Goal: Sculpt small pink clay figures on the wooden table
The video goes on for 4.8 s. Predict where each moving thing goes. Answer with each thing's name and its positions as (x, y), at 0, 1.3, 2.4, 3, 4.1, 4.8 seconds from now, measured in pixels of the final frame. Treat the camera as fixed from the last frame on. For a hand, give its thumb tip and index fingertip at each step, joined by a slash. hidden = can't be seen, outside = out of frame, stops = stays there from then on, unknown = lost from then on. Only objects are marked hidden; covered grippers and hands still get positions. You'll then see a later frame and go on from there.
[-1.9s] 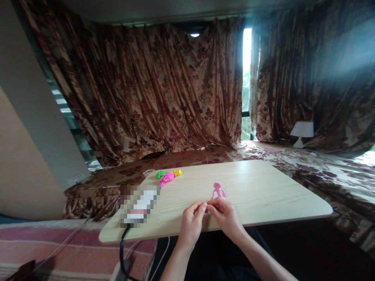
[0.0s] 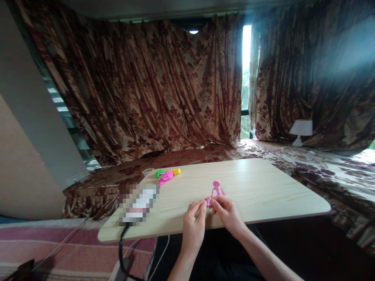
left hand: (207, 204)/(209, 200) (204, 201)/(207, 200) (175, 200)/(195, 187) (181, 202)/(200, 193) (179, 202)/(199, 190) (182, 201)/(202, 189)
right hand: (212, 200)/(209, 205) (210, 205)/(203, 201) (185, 235)/(171, 220) (192, 226)/(180, 217) (188, 236)/(182, 211) (184, 240)/(181, 210)

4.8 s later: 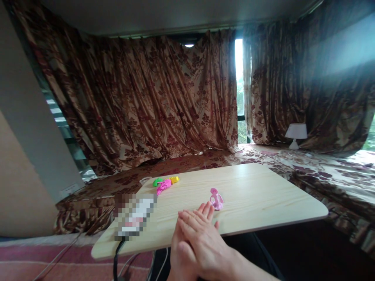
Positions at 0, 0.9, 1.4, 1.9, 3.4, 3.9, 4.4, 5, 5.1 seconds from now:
right hand: (181, 253)/(177, 221) (188, 261)/(179, 232) (185, 246)/(177, 226) (180, 241)/(178, 216) (180, 248)/(175, 223) (219, 191)/(213, 188) (225, 199)/(222, 197) (221, 198)/(218, 199) (221, 199)/(219, 199)

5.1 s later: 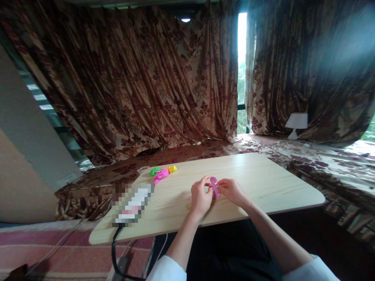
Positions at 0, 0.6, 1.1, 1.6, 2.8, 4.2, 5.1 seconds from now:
right hand: (218, 187)/(216, 188) (228, 191)/(222, 180) (223, 191)/(218, 189) (223, 188)/(220, 189) (221, 181)/(222, 191) (224, 191)/(219, 186) (221, 193)/(219, 189)

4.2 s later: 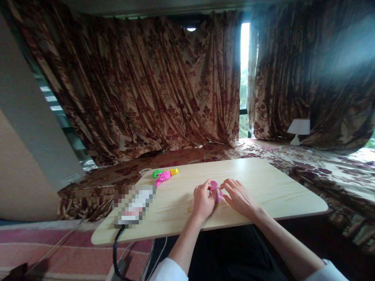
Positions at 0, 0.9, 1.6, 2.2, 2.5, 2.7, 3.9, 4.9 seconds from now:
left hand: (214, 190)/(213, 180) (215, 191)/(214, 180) (195, 202)/(197, 200) (191, 206)/(203, 194) (184, 206)/(198, 190) (195, 205)/(209, 198) (185, 208)/(199, 194) (189, 205)/(205, 194)
right hand: (226, 195)/(221, 190) (223, 197)/(220, 193) (222, 207)/(215, 206) (175, 250)/(175, 205) (173, 254)/(173, 206) (170, 245)/(171, 202) (188, 228)/(182, 205) (192, 235)/(184, 211)

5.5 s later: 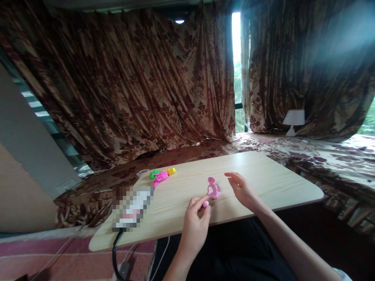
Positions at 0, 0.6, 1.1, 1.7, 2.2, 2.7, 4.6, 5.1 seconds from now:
small pink clay piece: (206, 204) (217, 189) (218, 189) (217, 186) (214, 188) (212, 190) hidden hidden
left hand: (212, 206)/(213, 198) (217, 191)/(219, 187) (218, 191)/(220, 189) (217, 189)/(218, 186) (218, 191)/(221, 187) (212, 193)/(215, 187) unknown
right hand: (228, 181)/(222, 176) (220, 183)/(215, 184) (219, 184)/(217, 188) (219, 185)/(217, 189) (220, 185)/(217, 188) (222, 184)/(219, 188) (215, 185)/(215, 187) (218, 185)/(216, 190)

